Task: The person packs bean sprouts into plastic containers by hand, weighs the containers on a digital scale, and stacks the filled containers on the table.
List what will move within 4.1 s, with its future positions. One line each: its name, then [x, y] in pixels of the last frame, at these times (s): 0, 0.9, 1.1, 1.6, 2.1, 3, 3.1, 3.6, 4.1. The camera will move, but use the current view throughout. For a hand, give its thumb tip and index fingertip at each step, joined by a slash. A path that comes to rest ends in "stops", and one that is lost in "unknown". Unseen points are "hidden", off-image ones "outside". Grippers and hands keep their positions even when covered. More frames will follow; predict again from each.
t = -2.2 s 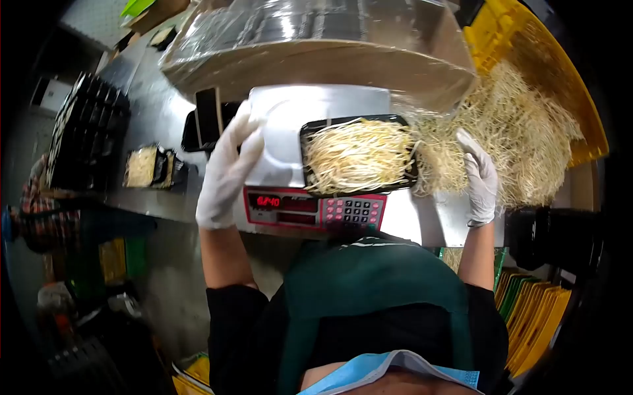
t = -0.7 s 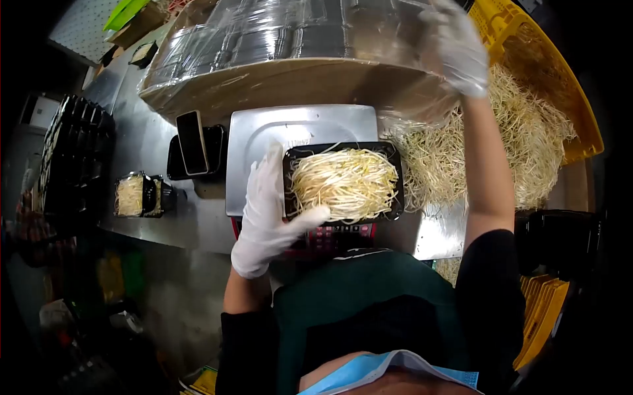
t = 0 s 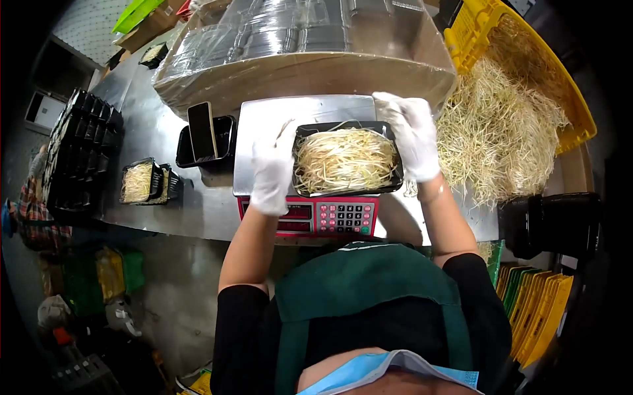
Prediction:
black plastic tray of bean sprouts: [347, 160] [332, 149] [331, 148] [336, 145] [326, 144] [135, 175] stops
clear plastic lid: [347, 156] [332, 148] [331, 147] [336, 144] [324, 141] [129, 172] stops
black plastic tray: hidden hidden hidden hidden hidden hidden [516, 221] [518, 170] [411, 135]
left hand: [297, 134]/[296, 122] [295, 119]/[295, 118] [303, 167]/[305, 180] [243, 195]/[261, 211] [340, 161]/[352, 172] [233, 170]/[235, 160] [316, 175]/[314, 163] [430, 159]/[405, 140] [389, 151]/[372, 131]
right hand: [390, 109]/[384, 96] [349, 136]/[357, 100] [349, 135]/[357, 101] [404, 97]/[425, 65] [297, 97]/[315, 76] [529, 229]/[526, 236] [529, 229]/[528, 236] [518, 202]/[520, 192] [416, 178]/[438, 139]

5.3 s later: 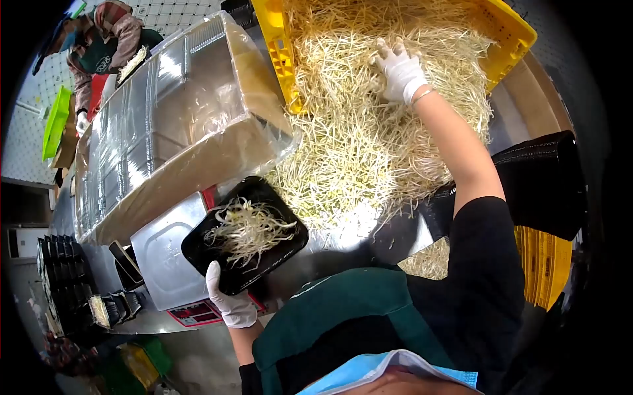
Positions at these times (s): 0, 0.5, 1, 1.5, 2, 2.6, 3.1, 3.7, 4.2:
black plastic tray: [244, 235] [205, 254] [170, 269] [175, 259] stops
small handful of bean sprouts: [249, 230] [212, 254] [179, 267] [182, 258] stops
bunch of bean sprouts: hidden hidden hidden hidden [285, 177] [303, 190] [321, 172] [311, 212] [313, 223]
left hand: [211, 266]/[216, 244] [185, 295]/[188, 271] [157, 302]/[163, 280] [352, 228]/[314, 195] [278, 201]/[252, 158] [299, 210]/[269, 177] [288, 198]/[270, 165] [306, 244]/[307, 217] [254, 231]/[257, 215]
right hand: [385, 84]/[376, 53] [402, 90]/[386, 65] [349, 185]/[322, 147] [391, 154]/[363, 115] [386, 126]/[370, 115] [323, 195]/[306, 168] [366, 162]/[359, 141] [315, 187]/[302, 161] [277, 189]/[291, 180]

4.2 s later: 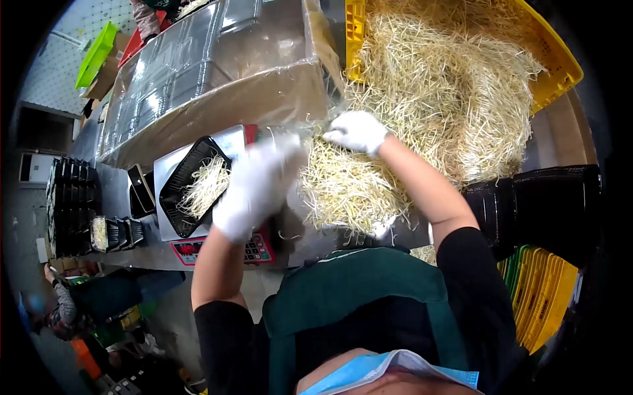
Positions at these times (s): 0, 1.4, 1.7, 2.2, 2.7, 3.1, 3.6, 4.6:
bunch of bean sprouts: [348, 183] [366, 191] [362, 188] [367, 165] [360, 193] [370, 192] [364, 160] [332, 179]
left hand: [297, 166]/[304, 151] [370, 172]/[347, 117] [350, 210]/[342, 159] [336, 173]/[327, 139] [337, 223]/[349, 188] [356, 197]/[344, 147] [341, 170]/[330, 131] [333, 227]/[289, 189]
right hand: [323, 140]/[336, 137] [363, 146]/[379, 119] [374, 202]/[370, 156] [403, 173]/[403, 133] [364, 187]/[358, 135] [357, 173]/[375, 136] [371, 165]/[374, 117] [337, 204]/[351, 146]

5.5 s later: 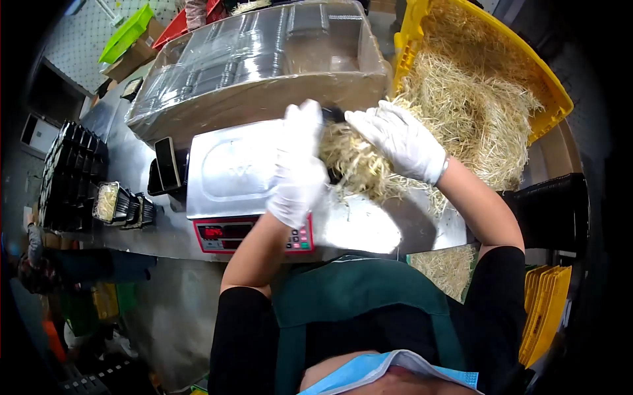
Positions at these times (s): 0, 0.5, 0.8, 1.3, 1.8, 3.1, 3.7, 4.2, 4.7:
black plastic tray: [331, 146] [286, 171] [279, 171] [279, 174] [267, 175] [237, 214] [270, 160] [272, 165] [267, 154]
bunch of bean sprouts: [354, 158] [276, 171] [288, 167] [288, 172] [267, 175] [249, 219] [275, 160] [279, 167] [274, 153]
left hand: [306, 163]/[304, 115] [253, 156]/[240, 127] [301, 191]/[270, 135] [297, 196]/[276, 150] [169, 171]/[165, 153] [255, 238]/[232, 197] [283, 187]/[248, 130] [291, 191]/[269, 136] [290, 179]/[263, 123]
right hand: [382, 140]/[354, 112] [265, 190]/[262, 147] [312, 190]/[293, 137] [366, 161]/[363, 146] [366, 166]/[378, 139] [320, 154]/[316, 141] [311, 181]/[330, 127] [257, 130]/[259, 104] [298, 31]/[308, 32]

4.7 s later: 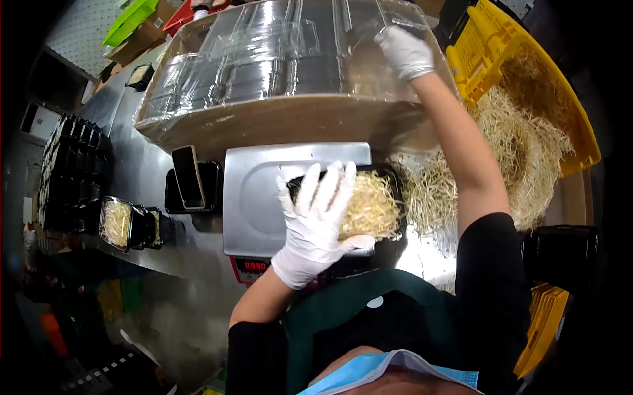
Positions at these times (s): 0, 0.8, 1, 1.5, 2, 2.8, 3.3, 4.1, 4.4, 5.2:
black plastic tray: [345, 205] [349, 206] [345, 204] [344, 210] [343, 206] [116, 228] [105, 235] stops
clear plastic lid: [374, 54] [348, 200] [345, 201] [344, 208] [343, 205] [115, 226] [97, 236] stops
black plastic tray: hidden hidden hidden hidden hidden hidden hidden [511, 254] [511, 255] [302, 191]
bunch of bean sprouts: [354, 205] [346, 206] [344, 205] [344, 211] [343, 207] [116, 227] [98, 236] stops
left hand: [374, 240]/[347, 169] [298, 178]/[295, 166] [294, 177]/[291, 167] [291, 229]/[300, 240] [310, 272]/[319, 281] [113, 249]/[114, 233] [87, 222]/[70, 229] [299, 252]/[261, 206] [426, 273]/[431, 236] [289, 222]/[293, 208]
right hand: [374, 37]/[381, 40] [381, 165]/[381, 155] [379, 165]/[373, 163] [398, 218]/[403, 243] [420, 212]/[428, 199] [435, 219]/[434, 197] [435, 242]/[431, 240] [523, 257]/[535, 260] [515, 260]/[517, 263] [493, 202]/[492, 180]

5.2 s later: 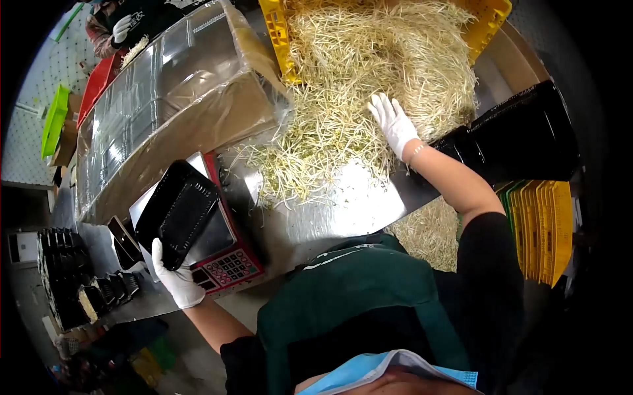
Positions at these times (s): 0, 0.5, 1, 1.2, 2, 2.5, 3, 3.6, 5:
bunch of bean sprouts: hidden [357, 99] [320, 150] [320, 150] [302, 181] [316, 157] [313, 135] [301, 195] [291, 172]
left hand: [154, 244]/[159, 232] [188, 244]/[166, 229] [311, 213]/[284, 175] [344, 176]/[320, 130] [305, 226]/[282, 189] [295, 170]/[281, 137] [280, 169]/[272, 141] [312, 206]/[300, 162] [272, 225]/[245, 194]
right hand: [386, 123]/[369, 101] [359, 111]/[361, 101] [383, 99]/[369, 61] [382, 67]/[373, 51] [313, 183]/[307, 135] [335, 166]/[318, 132] [353, 139]/[343, 110] [320, 232]/[300, 179] [308, 178]/[309, 150]

